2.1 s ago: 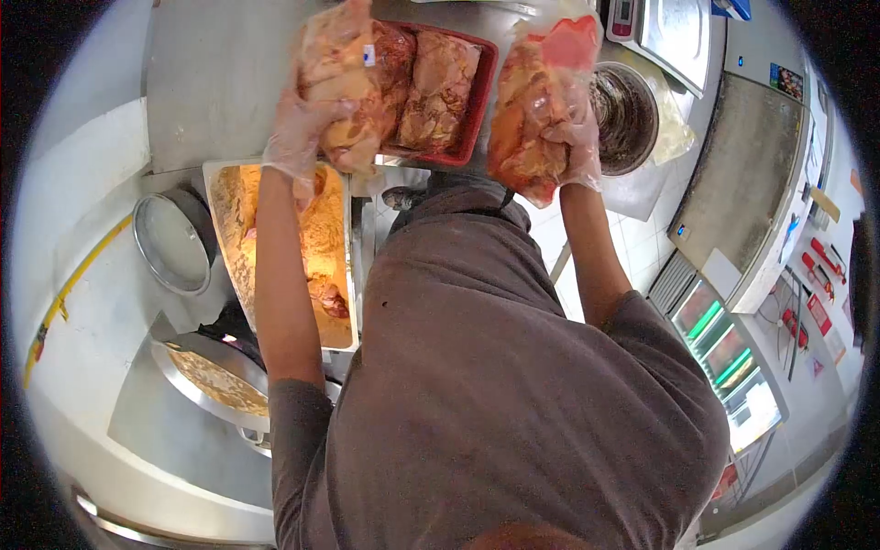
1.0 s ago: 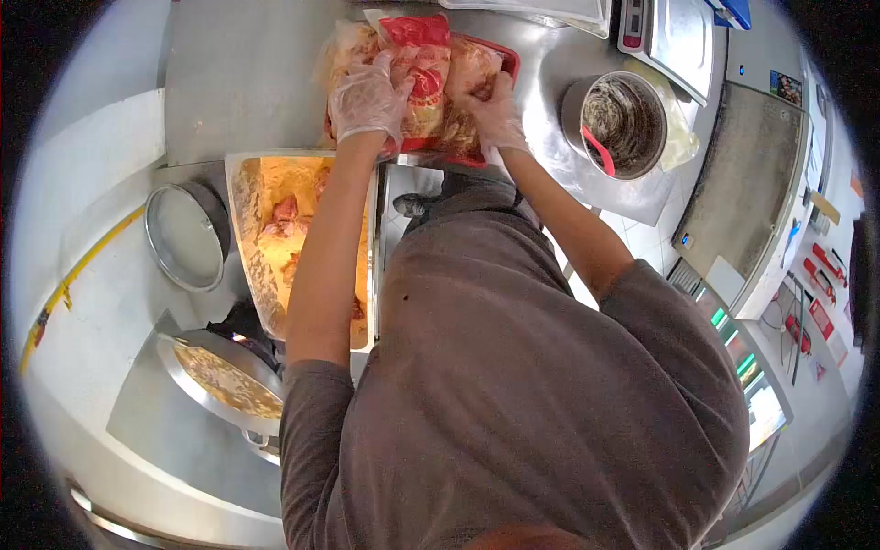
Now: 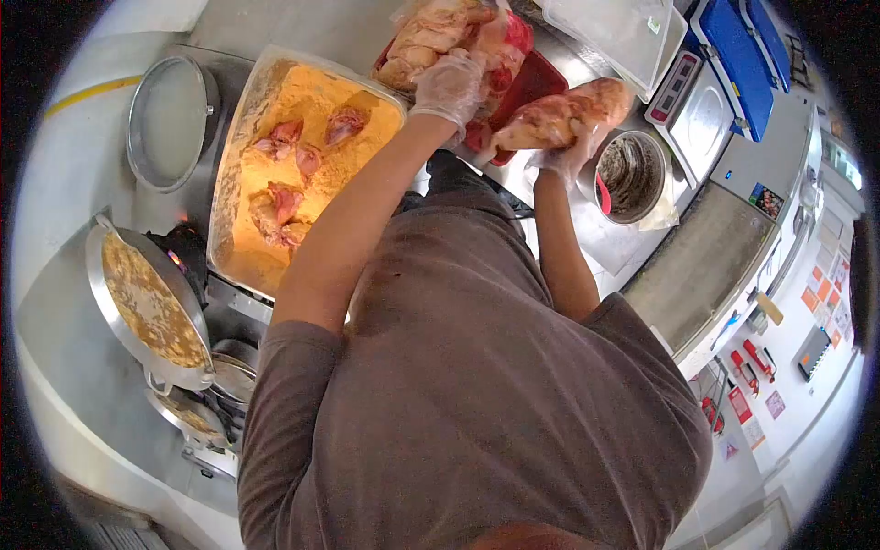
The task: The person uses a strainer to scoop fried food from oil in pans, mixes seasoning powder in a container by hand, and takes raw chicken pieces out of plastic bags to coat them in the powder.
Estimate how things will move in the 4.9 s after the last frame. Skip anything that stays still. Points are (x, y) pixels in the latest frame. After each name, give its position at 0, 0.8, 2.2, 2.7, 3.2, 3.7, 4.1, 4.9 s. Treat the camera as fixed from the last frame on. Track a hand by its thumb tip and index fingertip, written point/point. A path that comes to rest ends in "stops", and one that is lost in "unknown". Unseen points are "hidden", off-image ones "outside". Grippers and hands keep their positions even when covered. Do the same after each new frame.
bag of raw chicken with red label: (503, 58) (496, 85) stops
clear bag of pink raw chicken: (564, 117) (416, 157) (230, 272) (247, 267) (239, 282) (236, 276) (232, 276) (242, 261)
left hand: (483, 82)/(474, 65) (367, 206)/(339, 164) (158, 281)/(193, 269) (205, 283)/(225, 275) (238, 305)/(223, 279) (240, 275)/(225, 260) (196, 317)/(197, 304) (207, 254)/(215, 269)
right hand: (573, 123)/(592, 108) (420, 108)/(366, 102) (216, 295)/(202, 276) (207, 271)/(211, 239) (204, 289)/(212, 248) (236, 311)/(228, 297) (220, 243)/(206, 220) (230, 287)/(217, 278)

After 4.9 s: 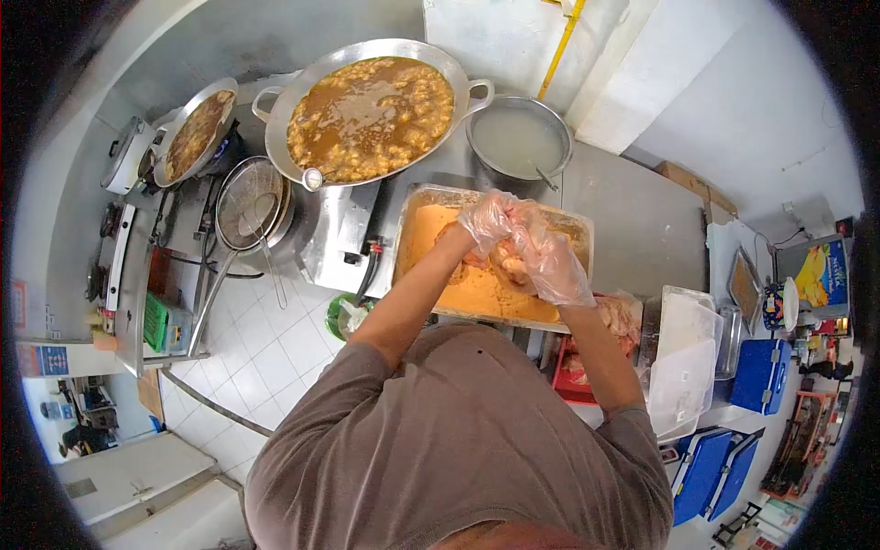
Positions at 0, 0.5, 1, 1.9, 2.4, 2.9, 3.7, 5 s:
clear bag of pink raw chicken: (520, 250) (525, 254) (527, 247) (511, 251) (542, 267) (641, 343) (599, 361) (605, 360)
left hand: (527, 222)/(510, 226) (534, 183)/(511, 206) (518, 178)/(504, 203) (521, 182)/(497, 205) (522, 187)/(523, 204) (444, 220)/(449, 222) (452, 242)/(453, 238) (217, 298)/(220, 292)
right hand: (520, 246)/(520, 233) (541, 246)/(542, 233) (543, 244)/(545, 235) (504, 253)/(505, 244) (559, 272)/(562, 267) (654, 333)/(658, 345) (647, 338)/(646, 339) (366, 311)/(371, 297)

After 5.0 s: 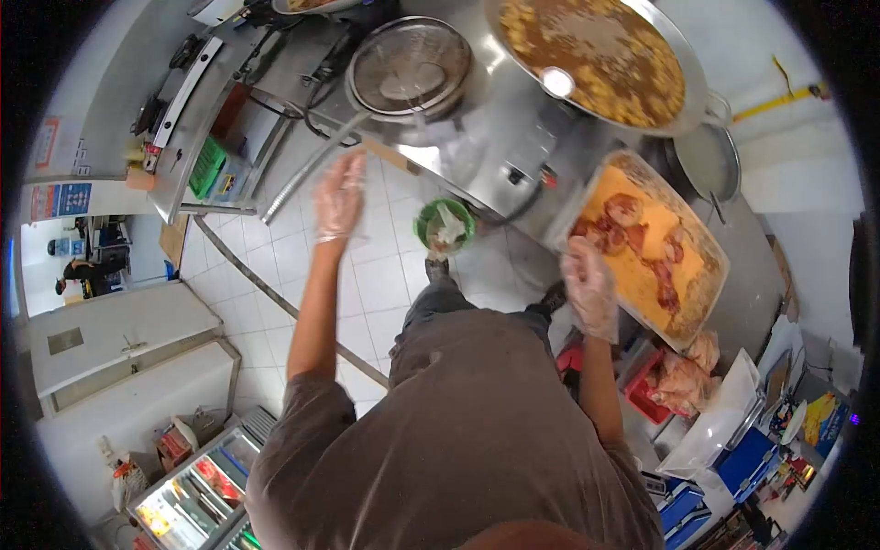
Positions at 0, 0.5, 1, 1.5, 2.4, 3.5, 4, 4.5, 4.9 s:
large mesh strainer with thick steel handle: (408, 67) (415, 69) (422, 67) (414, 42) outside outside outside (576, 45) (618, 63)
small mesh skimmer with wire handle: (411, 80) (406, 81) (389, 73) (407, 39) (685, 33) (722, 106) (728, 106) (742, 107) (752, 114)
left hand: (361, 162)/(362, 155) (306, 170)/(318, 188) (334, 165)/(334, 175) (319, 171)/(317, 185) (306, 85)/(298, 95) outside (469, 6)/(449, 15) (517, 40)/(504, 53) (570, 49)/(568, 63)
right hand: (570, 260)/(576, 245) (426, 170)/(445, 143) (419, 165)/(436, 149) (428, 178)/(439, 154) (636, 200)/(648, 179) (690, 244)/(697, 225) (687, 254)/(698, 232) (693, 256)/(702, 235) (698, 252)/(706, 237)

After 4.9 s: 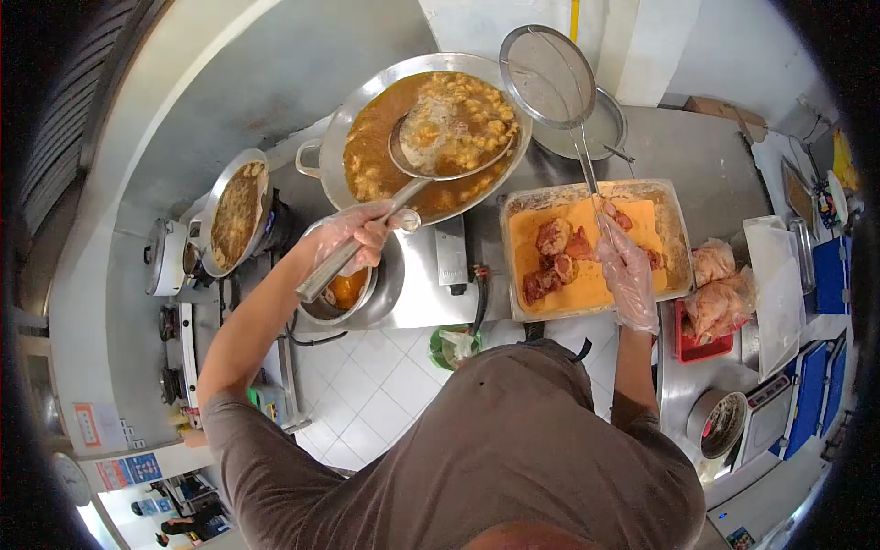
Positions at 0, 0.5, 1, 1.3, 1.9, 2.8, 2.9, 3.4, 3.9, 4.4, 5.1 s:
large mesh strainer with thick steel handle: (452, 133) (438, 115) (402, 112) (396, 116) (421, 118) (382, 126) (382, 130) (414, 158) (450, 129) (401, 134) (403, 117)
small mesh skimmer with wire handle: (547, 77) (530, 76) (514, 83) (506, 89) (517, 88) (522, 104) (524, 107) (534, 101) (545, 103) (547, 105) (526, 112)
left hand: (387, 206)/(390, 223) (396, 174)/(409, 183) (395, 177)/(405, 185) (371, 187)/(378, 198) (372, 176)/(383, 187) (333, 213)/(330, 230) (335, 220)/(332, 236) (367, 234)/(366, 249) (406, 178)/(422, 189) (389, 191)/(398, 199) (398, 194)/(389, 202)
right hand: (602, 248)/(602, 225) (594, 242)/(593, 218) (588, 247)/(587, 219) (585, 252)/(583, 225) (588, 252)/(587, 226) (592, 266)/(590, 236) (594, 269)/(592, 241) (594, 267)/(595, 239) (603, 266)/(603, 237) (604, 261)/(606, 236) (596, 276)/(595, 249)

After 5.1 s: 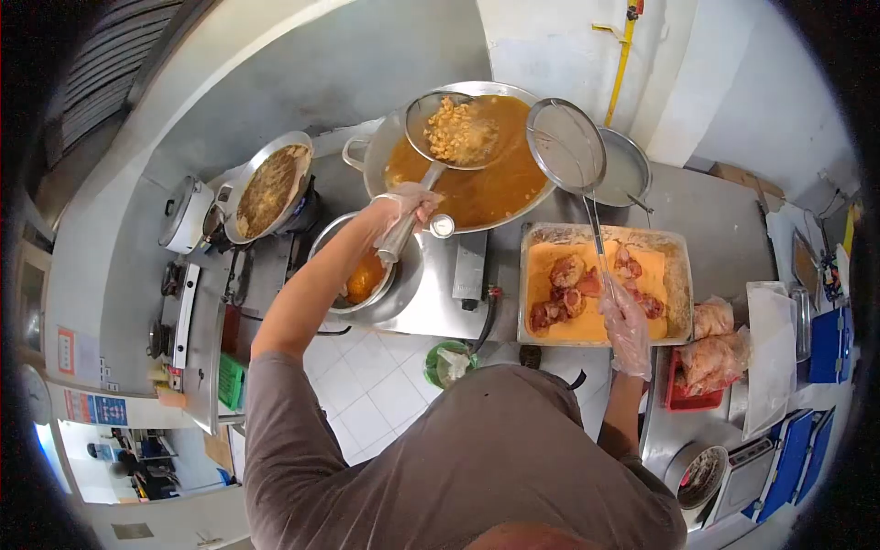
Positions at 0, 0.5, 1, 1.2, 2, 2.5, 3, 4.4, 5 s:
large mesh strainer with thick steel handle: (458, 129) (475, 123) (432, 116) (425, 124) (411, 141) (311, 219) (334, 264) (349, 261) (349, 261)
small mesh skimmer with wire handle: (567, 146) (578, 154) (548, 140) (521, 125) (527, 121) (507, 128) (504, 124) (490, 145) (438, 170)
left hand: (438, 198)/(429, 203) (442, 188)/(442, 192) (382, 243)/(382, 250) (371, 224)/(373, 232) (347, 244)/(353, 251) (291, 358)/(291, 363) (334, 366)/(334, 368) (322, 357)/(349, 365) (324, 428)/(348, 424)
right hand: (605, 303)/(608, 279) (608, 307)/(613, 282) (591, 301)/(594, 277) (571, 297)/(575, 271) (561, 296)/(565, 271) (553, 281)/(554, 261) (566, 193)/(576, 200) (524, 176)/(530, 184) (499, 192)/(502, 198)

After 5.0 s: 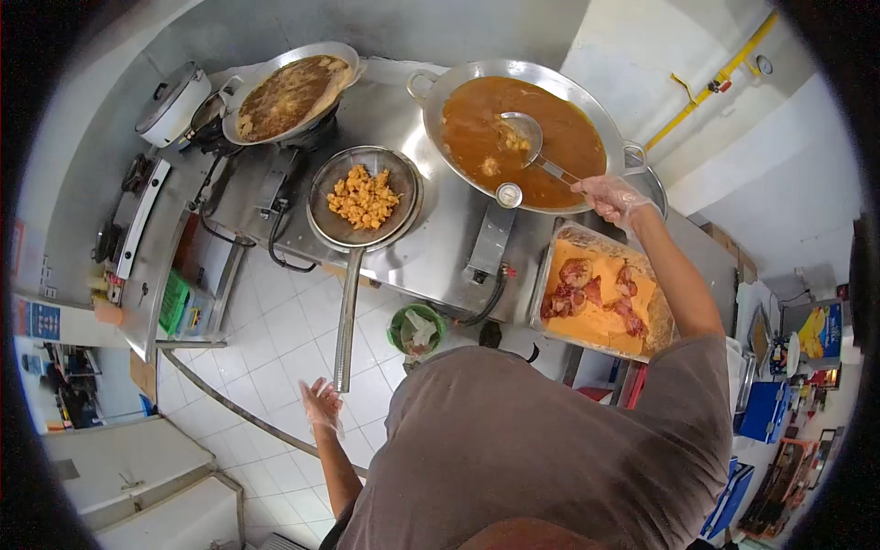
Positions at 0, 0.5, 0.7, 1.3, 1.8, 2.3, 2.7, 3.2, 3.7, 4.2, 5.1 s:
small mesh skimmer with wire handle: (516, 139) (478, 146) (461, 132) (368, 159) (357, 186) (365, 184) (365, 184) (365, 184) (365, 184) (365, 184) hidden
left hand: (297, 380)/(322, 379) (299, 376)/(323, 373) (294, 375)/(318, 372) (276, 398)/(300, 393) (275, 402)/(299, 398) (324, 379)/(341, 385) (419, 350)/(417, 356) (596, 308)/(585, 310) (611, 314)/(599, 317) (591, 317)/(585, 319) (577, 301)/(572, 304)
right hand: (582, 186)/(579, 192) (561, 199)/(554, 203) (544, 192)/(536, 195) (418, 251)/(425, 238) (412, 276)/(408, 245) (495, 330)/(515, 310) (652, 383)/(662, 377) (703, 382)/(703, 385) (690, 389)/(688, 384) (683, 382)/(678, 381) (681, 345)/(681, 340)

